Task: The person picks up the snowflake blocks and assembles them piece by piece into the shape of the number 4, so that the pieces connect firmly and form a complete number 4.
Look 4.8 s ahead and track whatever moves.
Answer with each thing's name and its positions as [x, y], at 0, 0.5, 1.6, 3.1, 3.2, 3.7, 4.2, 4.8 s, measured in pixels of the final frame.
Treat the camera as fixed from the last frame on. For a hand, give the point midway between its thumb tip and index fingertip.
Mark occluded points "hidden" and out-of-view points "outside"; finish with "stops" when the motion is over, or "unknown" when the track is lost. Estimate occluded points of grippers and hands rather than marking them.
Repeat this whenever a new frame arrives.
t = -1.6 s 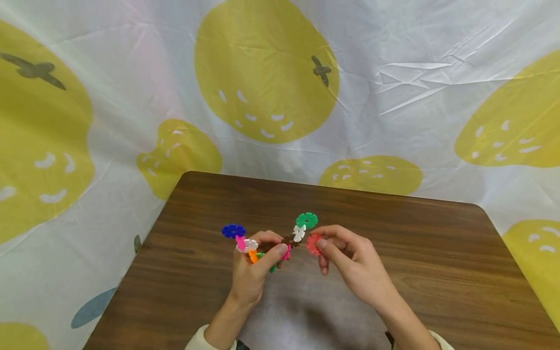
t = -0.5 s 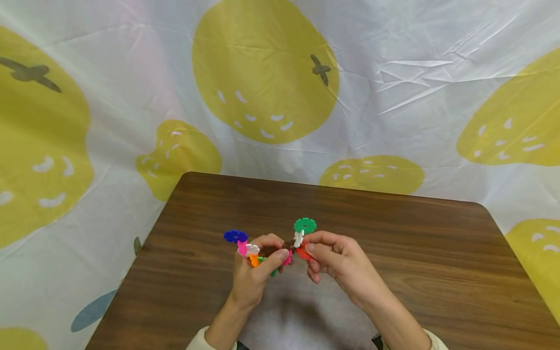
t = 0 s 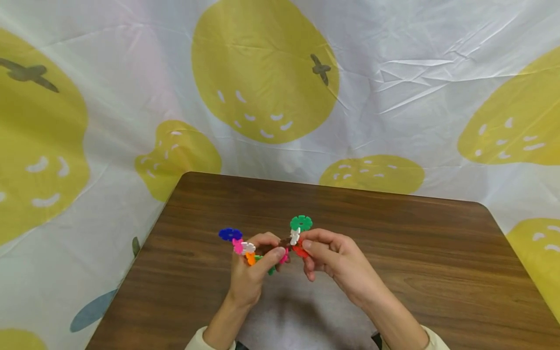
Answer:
purple snowflake block: hidden hidden hidden hidden hidden hidden [288, 255] [306, 241]
right hand: [301, 239] [314, 229] [308, 263] [274, 254] [275, 254] [277, 252] [292, 250] [307, 242]

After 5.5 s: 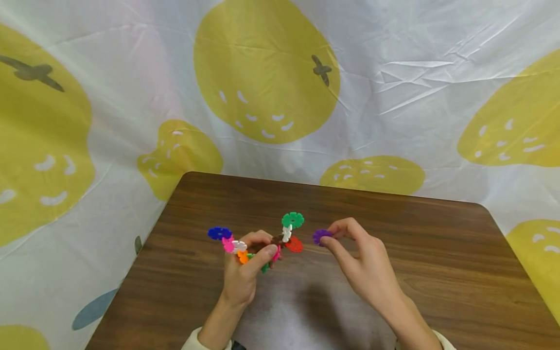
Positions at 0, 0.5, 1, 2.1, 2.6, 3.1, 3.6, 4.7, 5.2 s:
multicolored snowflake block assembly: [254, 252] [256, 251] [256, 251] [264, 246] [277, 234] [281, 229] [281, 231] [273, 225] [271, 227]
red snowflake block: [295, 245] [297, 244] [297, 244] [300, 250] [300, 253] [304, 252] [305, 249] [298, 245] [296, 244]
purple snowflake block: [322, 236] [322, 243] [316, 246] [312, 251] [303, 259] [301, 257] [304, 252] [297, 248] [295, 247]
left hand: [278, 243] [280, 241] [281, 241] [284, 239] [290, 234] [294, 230] [275, 199] [292, 225] [289, 228]
right hand: [326, 235] [327, 243] [320, 246] [310, 252] [303, 257] [302, 255] [304, 249] [297, 244] [296, 245]

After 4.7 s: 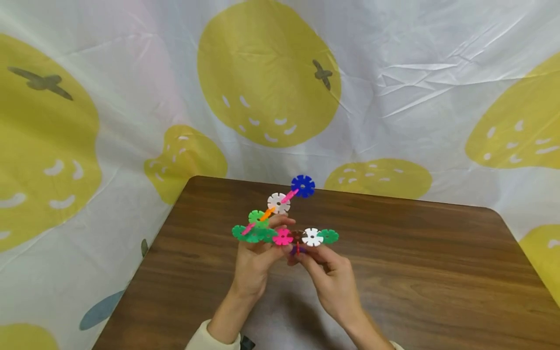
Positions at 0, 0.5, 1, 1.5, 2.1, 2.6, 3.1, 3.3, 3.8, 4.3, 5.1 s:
multicolored snowflake block assembly: [274, 228] [273, 230] [266, 227] [261, 229] [261, 230] [262, 229] [263, 230] [265, 230] [265, 230] [262, 228] [267, 229]
red snowflake block: [298, 248] [296, 248] [291, 245] [286, 244] [286, 245] [287, 243] [286, 245] [288, 245] [287, 242] [284, 242] [288, 245]
purple snowflake block: [298, 251] [296, 250] [291, 248] [286, 247] [287, 248] [287, 246] [287, 247] [288, 248] [287, 246] [284, 245] [288, 249]
brown snowflake block: hidden hidden hidden hidden hidden hidden hidden hidden [304, 250] [319, 247] [348, 224]
left hand: [293, 228] [290, 231] [283, 228] [279, 229] [278, 231] [277, 230] [278, 230] [280, 231] [279, 231] [277, 231] [281, 232]
right hand: [298, 247] [297, 248] [298, 251] [303, 248] [288, 242] [279, 242] unknown

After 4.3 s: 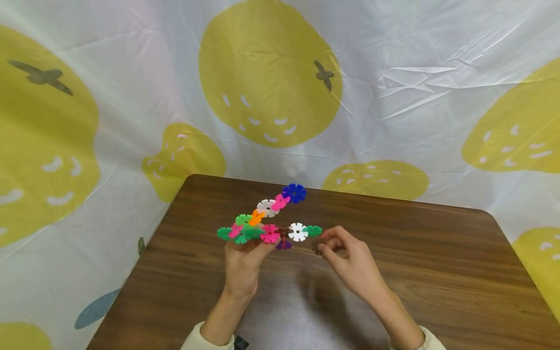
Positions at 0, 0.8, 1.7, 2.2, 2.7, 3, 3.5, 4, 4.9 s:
multicolored snowflake block assembly: [262, 227] [267, 229] [274, 228] [273, 228] [269, 228] [268, 227] [264, 224] [260, 222] [259, 225]
brown snowflake block: [318, 247] [347, 224] [300, 217] [293, 220] [286, 222] [283, 222] [283, 219] [282, 216] [282, 220]
left hand: [277, 231] [281, 232] [289, 226] [287, 226] [283, 226] [282, 225] [280, 224] [278, 223] [276, 228]
right hand: [321, 240] [346, 219] [304, 216] [298, 217] [290, 221] [290, 221] [288, 219] [341, 217] [309, 263]

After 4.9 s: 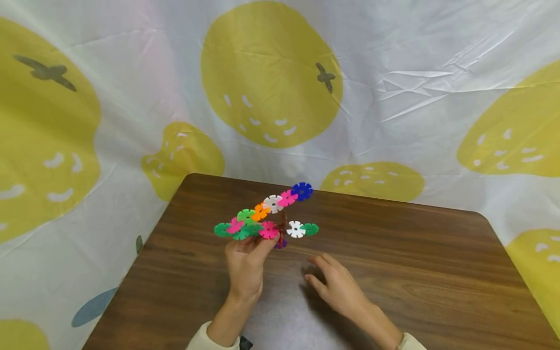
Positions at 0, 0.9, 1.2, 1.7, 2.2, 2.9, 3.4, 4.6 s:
yellow-green snowflake block: hidden hidden hidden hidden [270, 259] [290, 259] [314, 244] [326, 222]
right hand: [308, 262] [288, 257] [277, 248] [263, 241] [273, 250] [293, 254] [313, 240] [329, 220]

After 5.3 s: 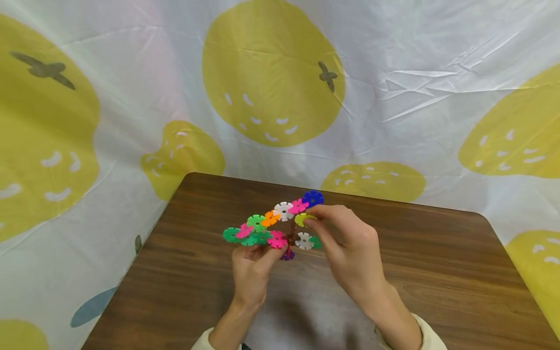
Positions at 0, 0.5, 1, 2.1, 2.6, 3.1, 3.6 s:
multicolored snowflake block assembly: [270, 230] [270, 232] [273, 232] [271, 231] [275, 232] [276, 233] [289, 237]
red snowflake block: [288, 251] [289, 250] [292, 249] [290, 249] [293, 252] [294, 254] [303, 262]
purple snowflake block: [287, 256] [289, 255] [292, 253] [290, 254] [293, 257] [294, 258] [302, 268]
brown snowflake block: [293, 227] [294, 231] [296, 232] [295, 231] [299, 234] [300, 233] [312, 238]
yellow-green snowflake block: [305, 220] [298, 222] [300, 223] [297, 223] [302, 225] [302, 225] [314, 228]
left hand: [286, 236] [287, 237] [288, 235] [287, 235] [290, 237] [292, 238] [303, 245]
right hand: [309, 216] [302, 217] [306, 220] [329, 201] [324, 201] [325, 206] [337, 210]

